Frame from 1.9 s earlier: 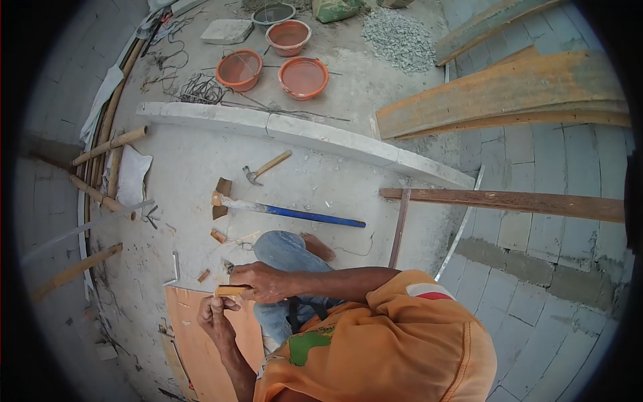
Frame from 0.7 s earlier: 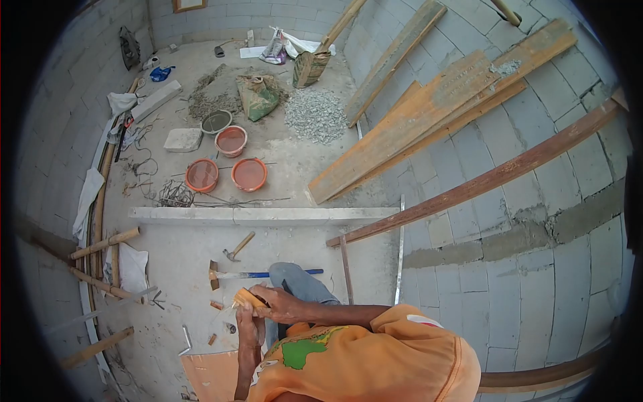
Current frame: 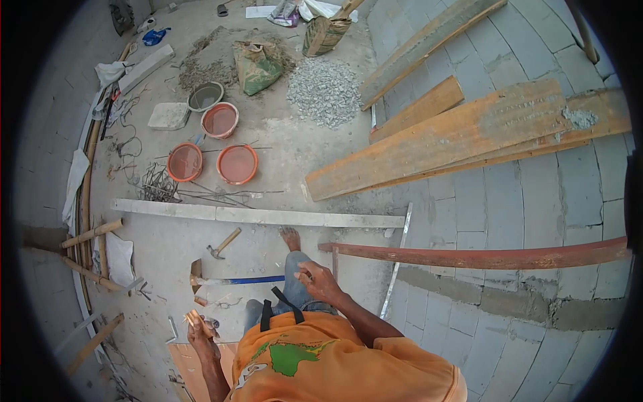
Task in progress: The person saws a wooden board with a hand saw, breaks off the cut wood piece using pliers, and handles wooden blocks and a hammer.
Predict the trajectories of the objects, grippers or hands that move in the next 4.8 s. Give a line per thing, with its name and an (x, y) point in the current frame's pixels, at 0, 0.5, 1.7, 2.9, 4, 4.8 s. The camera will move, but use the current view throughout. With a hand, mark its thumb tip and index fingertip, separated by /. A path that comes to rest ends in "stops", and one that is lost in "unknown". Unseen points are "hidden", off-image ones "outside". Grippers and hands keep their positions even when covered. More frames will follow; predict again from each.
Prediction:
small wooden block: (200, 324) (229, 199) (311, 45) (470, 76) (475, 66) (404, 42)
long cement-stained wooden board: (442, 141) (442, 141) (442, 141) (489, 184) (405, 119) (316, 81)
left hand: (195, 318)/(201, 317) (231, 190)/(234, 194) (319, 41)/(316, 48) (474, 79)/(477, 87) (467, 50)/(483, 75) (396, 40)/(414, 47)
right hand: (298, 275)/(300, 264) (373, 182)/(375, 178) (415, 82)/(419, 85) (528, 84)/(549, 84) (467, 3)/(513, 31) outside

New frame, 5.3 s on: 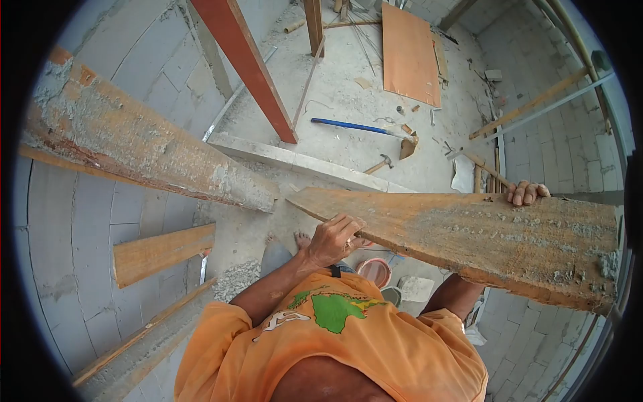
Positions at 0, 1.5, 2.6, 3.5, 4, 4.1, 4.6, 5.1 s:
small wooden block: (350, 242) hidden (431, 2) (466, 6) outside outside (445, 3) hidden
long cement-stained wooden board: (442, 231) (497, 105) (459, 27) (461, 17) (448, 14) (445, 14) (439, 18) (453, 33)
left hand: (361, 242)/(363, 223) (529, 78)/(533, 68) (439, 10)/(439, 7) (471, 12)/(463, 8) (464, 3)/(459, 2) (460, 3)/(455, 2) (449, 7)/(446, 5) (464, 32)/(463, 28)
right hand: (547, 200)/(538, 193) (626, 184)/(626, 173) (521, 28)/(519, 27) (499, 28)/(491, 29) (483, 21)/(478, 24) (482, 31)/(478, 35) (479, 65)/(477, 66) (475, 22)/(473, 25)

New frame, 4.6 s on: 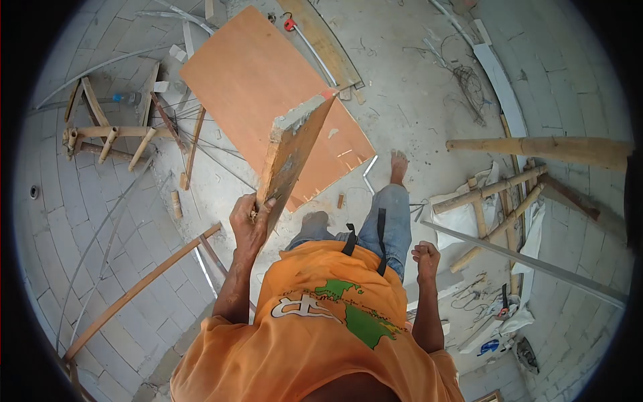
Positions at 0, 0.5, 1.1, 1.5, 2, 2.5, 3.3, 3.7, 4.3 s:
long cement-stained wooden board: (286, 161) (342, 168) (324, 74) outside outside outside outside outside outside
left hand: (272, 202)/(261, 201) (358, 205)/(351, 200) (377, 101)/(363, 113) outside outside outside outside outside outside
right hand: (422, 245)/(418, 243) (374, 107)/(373, 105) (357, 12)/(337, 7) outside outside outside outside outside outside

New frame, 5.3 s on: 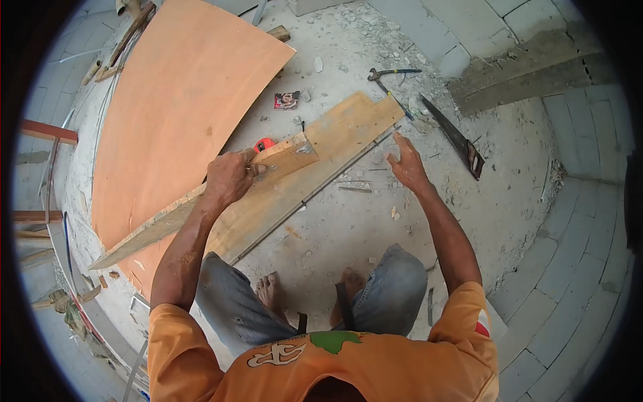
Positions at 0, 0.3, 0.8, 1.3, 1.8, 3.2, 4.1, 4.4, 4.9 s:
long cement-stained wooden board: (196, 206) (220, 193) (223, 190) (189, 213) (175, 223) (178, 221) stops
hand saw: (455, 139) (455, 139) (455, 136) (453, 147) (416, 133) (289, 170) (299, 204) (297, 209) (305, 202)
left hand: (264, 168)/(252, 162) (274, 166)/(264, 158) (272, 164)/(259, 161) (272, 167)/(259, 160) (268, 167)/(259, 160) (272, 164)/(257, 155) stops
right hand: (389, 155)/(395, 132) (476, 183)/(482, 175) (475, 168)/(482, 171) (463, 184)/(466, 178) (423, 211)/(438, 199) (296, 221)/(303, 196) (314, 256)/(318, 232) (309, 264)/(312, 239) (319, 262)/(327, 236)

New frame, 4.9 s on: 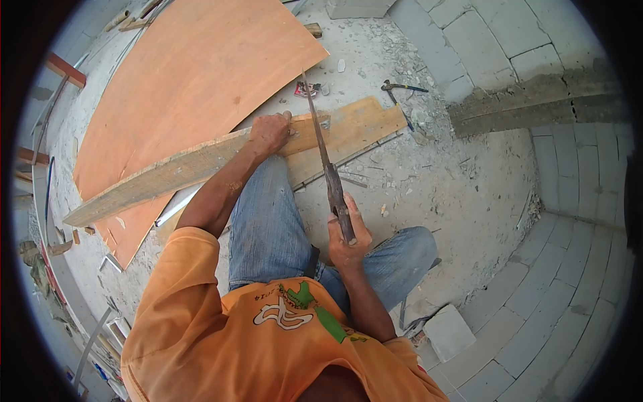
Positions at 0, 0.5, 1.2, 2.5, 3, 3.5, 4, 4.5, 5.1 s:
hand saw: (328, 166) (303, 114) (315, 158) (315, 142) (318, 154) (328, 136) (317, 159) (336, 154) (288, 85)
left hand: (293, 132)/(283, 121) (282, 132)/(281, 124) (291, 135)/(283, 125) (286, 121)/(276, 113) (290, 128)/(281, 118) (289, 122)/(279, 113) (285, 125)/(278, 117) (282, 120)/(273, 112) (280, 121)/(280, 121)
right hand: (334, 218)/(346, 195) (312, 156)/(322, 134) (331, 205)/(337, 182) (327, 185)/(334, 161) (329, 202)/(337, 181) (340, 192)/(349, 169) (323, 208)/(334, 185) (348, 208)/(363, 187) (303, 123)/(310, 104)

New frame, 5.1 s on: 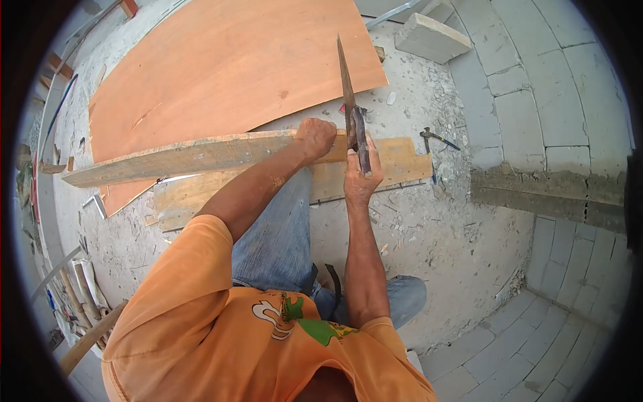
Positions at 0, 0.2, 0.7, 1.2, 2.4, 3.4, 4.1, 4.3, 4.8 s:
long cement-stained wooden board: (209, 155) (210, 154) (212, 155) (209, 158) (216, 154) (213, 154) (233, 151) (233, 148) (235, 154)
hand saw: (352, 109) (346, 107) (405, 219) (353, 120) (401, 230) (351, 126) (353, 165) (360, 167) (354, 162)
right hand: (352, 152)/(366, 135) (349, 150)/(360, 134) (388, 291)/(405, 276) (356, 167)/(369, 150) (387, 315)/(403, 297) (355, 172)/(365, 155) (356, 212)/(366, 196) (369, 216)/(379, 199) (356, 211)/(367, 195)

